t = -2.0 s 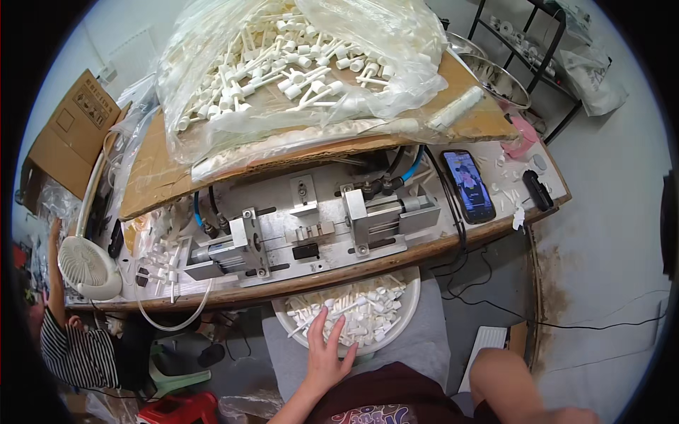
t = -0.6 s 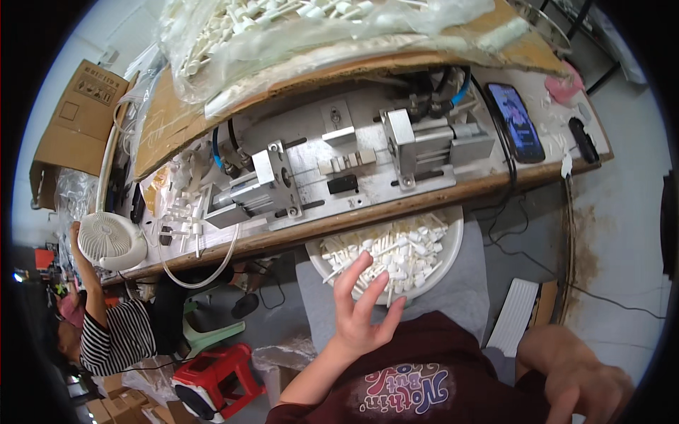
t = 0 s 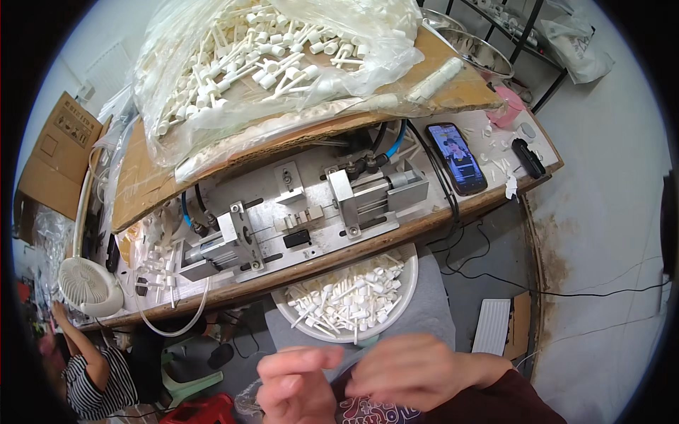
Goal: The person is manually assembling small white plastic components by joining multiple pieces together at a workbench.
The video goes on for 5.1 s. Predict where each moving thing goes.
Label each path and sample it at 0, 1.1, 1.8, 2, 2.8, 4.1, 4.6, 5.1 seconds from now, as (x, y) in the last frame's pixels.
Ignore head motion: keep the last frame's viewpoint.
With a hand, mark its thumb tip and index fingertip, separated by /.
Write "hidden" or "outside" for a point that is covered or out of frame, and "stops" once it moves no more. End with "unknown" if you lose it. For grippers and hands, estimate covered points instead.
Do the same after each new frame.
left hand: outside/(282, 368) (312, 404)/(340, 352) outside outside outside/(408, 388) (340, 339)/(342, 331) (336, 334)/(343, 331) (338, 334)/(346, 331)
right hand: (382, 404)/(368, 391) outside (346, 368)/(329, 362) (345, 368)/(327, 360) (345, 368)/(329, 361) (368, 330)/(365, 324) (432, 290)/(446, 309) (413, 278)/(419, 271)

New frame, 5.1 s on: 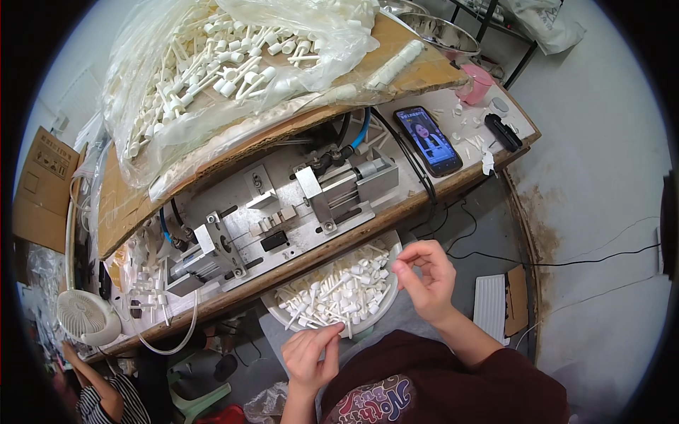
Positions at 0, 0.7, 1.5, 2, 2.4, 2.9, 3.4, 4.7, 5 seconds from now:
white plastic cap with stem: hidden hidden hidden hidden hidden hidden hidden (275, 262) (275, 243)
left hand: (329, 331)/(336, 327) (332, 368)/(334, 337) (284, 343)/(275, 332) (309, 342)/(305, 334) (311, 339)/(309, 330) (327, 342)/(324, 332) (324, 343)/(322, 333) (297, 284)/(279, 264) (295, 266)/(284, 248)
right hand: (394, 266)/(399, 258) (338, 350)/(330, 333) (314, 210)/(306, 202) (211, 87)/(209, 83) (201, 102)/(198, 92) (212, 115)/(214, 107) (206, 99)/(207, 91) (326, 281)/(321, 256) (337, 281)/(331, 254)

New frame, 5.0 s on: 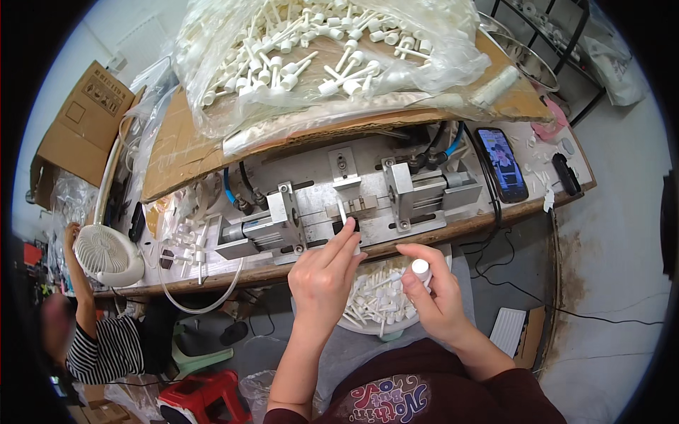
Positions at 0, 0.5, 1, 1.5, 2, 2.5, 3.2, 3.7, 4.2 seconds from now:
white plastic cap with stem: (421, 270) (410, 274) (395, 294) (381, 305) (394, 322) (395, 308) (341, 224) (339, 224) (352, 262)
white plastic cap with stem: hidden hidden (405, 287) (421, 297) (435, 274) (427, 269) (418, 258) (404, 289) (395, 287)
left hand: (359, 255)/(353, 236) (355, 252)/(347, 232) (399, 308)/(390, 285) (382, 314)/(382, 293) (389, 345)/(396, 323) (391, 327)/(397, 312) (345, 251)/(344, 233) (340, 250)/(342, 231) (393, 298)/(394, 274)
right hand: (401, 281)/(399, 253) (393, 288)/(399, 238) (385, 307)/(401, 236) (400, 300)/(391, 277) (418, 284)/(405, 285) (406, 263)/(409, 275) (417, 266)/(405, 260) (402, 283)/(398, 274) (411, 277)/(406, 268)

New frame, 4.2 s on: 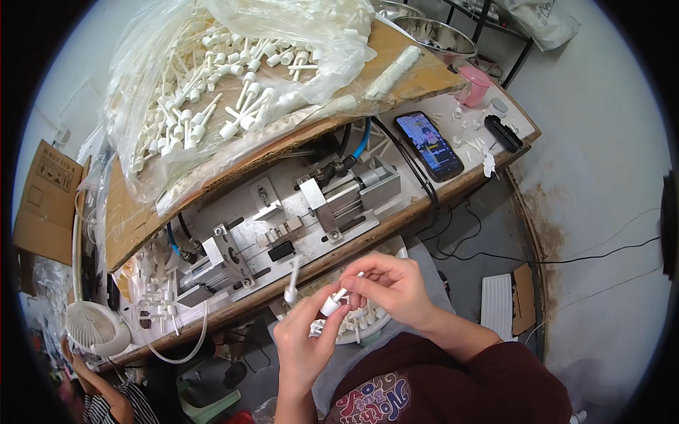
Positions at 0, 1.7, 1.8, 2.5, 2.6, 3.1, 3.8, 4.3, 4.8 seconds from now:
white plastic cap with stem: (338, 297) (287, 332) (288, 331) (315, 330) (316, 333) (314, 324) (320, 305) (281, 270) (282, 245)
left hand: (342, 307)/(335, 284) (273, 325)/(293, 335) (271, 322)/(293, 337) (297, 311)/(303, 335) (299, 312)/(302, 336) (290, 306)/(295, 331) (304, 316)/(306, 309) (295, 297)/(285, 277) (296, 273)/(287, 257)
right hand: (349, 283)/(343, 277) (252, 219)/(248, 218) (278, 270)/(272, 270) (330, 334)/(326, 328) (330, 336)/(326, 329) (328, 324)/(325, 319) (324, 305)/(326, 299) (339, 286)/(330, 273) (336, 296)/(332, 291)

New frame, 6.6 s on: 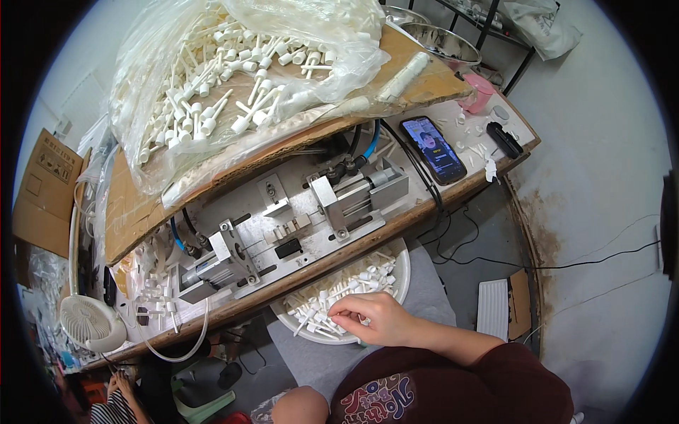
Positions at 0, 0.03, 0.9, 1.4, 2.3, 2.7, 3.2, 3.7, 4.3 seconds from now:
white plastic cap with stem: hidden hidden hidden hidden hidden (254, 76) (280, 46) (276, 39) (270, 27)
white plastic cap with stem: hidden hidden hidden hidden hidden (237, 74) hidden hidden (286, 2)
right hand: (336, 320)/(334, 314) (335, 322)/(333, 316) (330, 330)/(329, 325) (330, 329)/(324, 326) (270, 110)/(259, 111) (260, 96)/(254, 87) (264, 74)/(269, 70) (283, 101)/(273, 101) (249, 42)/(251, 51)

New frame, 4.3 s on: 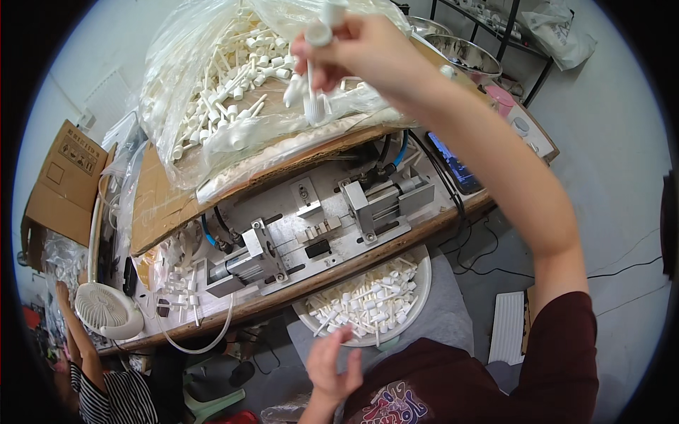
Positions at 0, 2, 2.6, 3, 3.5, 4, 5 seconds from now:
white plastic cap with stem: (312, 98) (320, 251) hidden hidden hidden hidden hidden
white plastic cap with stem: hidden (375, 299) (318, 249) (320, 246) (319, 252) hidden hidden
white plastic cap with stem: (317, 38) (407, 261) (408, 264) (407, 269) (385, 297) (319, 263) (315, 245)
white plastic cap with stem: (332, 16) (410, 247) (417, 250) (416, 254) (380, 277) (396, 298) (363, 288)
left hand: (355, 348)/(335, 328) (369, 324)/(371, 289) (325, 277)/(322, 257) (326, 271)/(322, 253) (392, 317)/(374, 291) (329, 285)/(322, 267) (321, 271)/(320, 257)
right hand: (298, 50)/(299, 59) (382, 265)/(369, 262) (386, 261)/(374, 250) (384, 265)/(373, 252) (373, 294)/(365, 261) (367, 309)/(366, 262) (357, 321)/(362, 293)

